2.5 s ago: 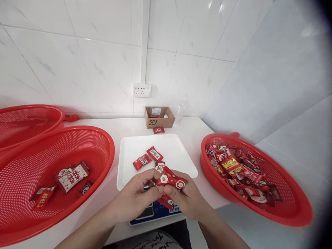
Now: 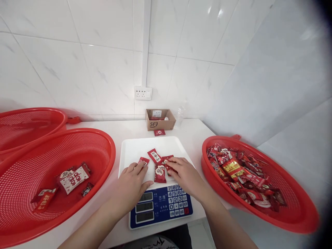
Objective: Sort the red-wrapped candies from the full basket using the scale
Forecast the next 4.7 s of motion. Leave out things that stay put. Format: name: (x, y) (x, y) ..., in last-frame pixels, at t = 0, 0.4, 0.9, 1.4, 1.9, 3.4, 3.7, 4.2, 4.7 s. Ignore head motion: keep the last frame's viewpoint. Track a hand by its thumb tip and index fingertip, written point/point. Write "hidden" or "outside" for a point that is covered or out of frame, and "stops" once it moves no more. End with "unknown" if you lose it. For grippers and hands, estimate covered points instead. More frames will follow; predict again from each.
red candy with narrow white label: (155, 156) (155, 156) (149, 155) (151, 169) (150, 172) (148, 151) stops
left hand: (152, 180)/(149, 168) (151, 178)/(148, 167) (149, 178)/(147, 164) (149, 171)/(148, 177) (143, 171)/(140, 185) (162, 175)/(159, 156) (164, 176)/(164, 160) (157, 177)/(160, 162) (154, 183)/(157, 168)
right hand: (169, 169)/(163, 163) (165, 163)/(162, 159) (154, 157)/(149, 149) (151, 170)/(151, 171) (156, 163)/(161, 170) (165, 170)/(158, 165) (195, 166)/(187, 159) unknown

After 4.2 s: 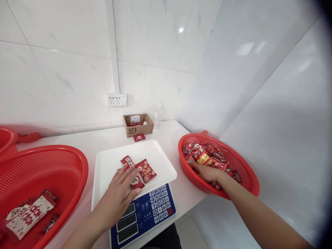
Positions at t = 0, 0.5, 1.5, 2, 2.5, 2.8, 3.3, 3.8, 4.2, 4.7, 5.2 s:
small orange candy packet: hidden hidden (176, 156) (133, 190) (142, 200) (136, 201) (129, 204) (123, 202) (122, 209) (140, 173) (138, 170)
left hand: (136, 186)/(139, 169) (134, 194)/(137, 177) (136, 194)/(138, 179) (126, 200)/(130, 208) (130, 215)/(131, 229) (123, 211)/(127, 226) (130, 208)/(135, 223) (123, 204)/(130, 215) (134, 210)/(132, 226) (128, 200)/(128, 208) (137, 204)/(138, 184)

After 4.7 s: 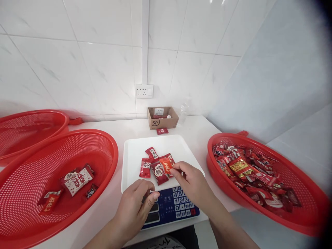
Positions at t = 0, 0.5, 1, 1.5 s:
left hand: (156, 190)/(154, 197) (161, 195)/(163, 176) (163, 196)/(164, 177) (159, 195)/(164, 177)
right hand: (171, 169)/(171, 175) (167, 171)/(163, 163) (170, 173)/(162, 168) (162, 165)/(152, 156)

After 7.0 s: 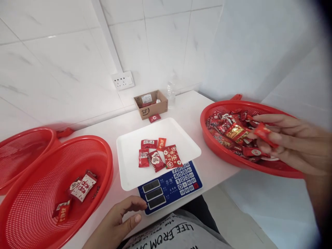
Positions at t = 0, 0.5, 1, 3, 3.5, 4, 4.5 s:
small bright red candy packet: (265, 135) hidden hidden hidden hidden (246, 159) hidden
left hand: (141, 213)/(147, 208) (133, 213)/(139, 206) (144, 215)/(148, 207) (173, 182)/(173, 156) (171, 175)/(178, 155) (169, 171)/(177, 151) (174, 152)/(171, 138)

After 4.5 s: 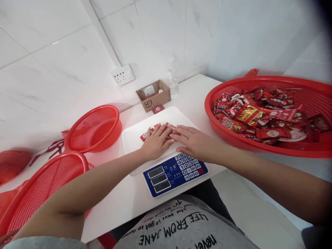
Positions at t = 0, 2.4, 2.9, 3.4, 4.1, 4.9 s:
red flower-patterned candy packet: hidden hidden hidden (150, 124) (149, 128) (151, 131)
red candy with round white label: hidden (166, 133) (165, 132) (161, 124) stops
left hand: (175, 140)/(172, 127) (173, 136)/(168, 124) (169, 144)/(164, 126) (169, 134)/(165, 125) (160, 138)/(158, 124) (116, 143)/(112, 136)

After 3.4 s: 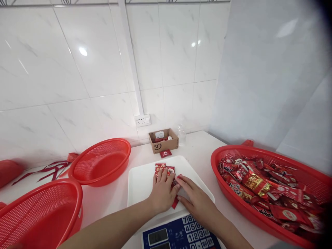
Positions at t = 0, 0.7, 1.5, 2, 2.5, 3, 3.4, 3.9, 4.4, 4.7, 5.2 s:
red flower-patterned candy packet: (160, 168) (159, 172) (160, 176) (160, 176) (161, 183) (155, 173) (142, 171) (126, 168) stops
red candy with narrow white label: (171, 194) (171, 194) (171, 194) (171, 194) (180, 190) (179, 188) (179, 189) (183, 186) (181, 188) (181, 186) (168, 173)
small orange candy packet: (167, 182) (167, 182) (167, 182) (167, 182) hidden hidden hidden hidden hidden hidden (181, 180)
left hand: (179, 185)/(175, 174) (170, 188)/(169, 171) (123, 180)/(120, 170) (131, 182)/(130, 170) (170, 198)/(165, 172) (156, 173)/(157, 167) (128, 155)/(127, 148) (189, 197)/(183, 173) (184, 197)/(177, 183) (181, 192)/(176, 184) (167, 176)/(168, 175)
right hand: (180, 195)/(174, 178) (171, 203)/(164, 174) (164, 198)/(163, 180) (168, 196)/(163, 181) (180, 190)/(173, 176) (182, 193)/(175, 179) (181, 194)/(176, 180) (186, 191)/(179, 176) (185, 189)/(177, 177) (184, 190)/(178, 179) (184, 190)/(181, 174)

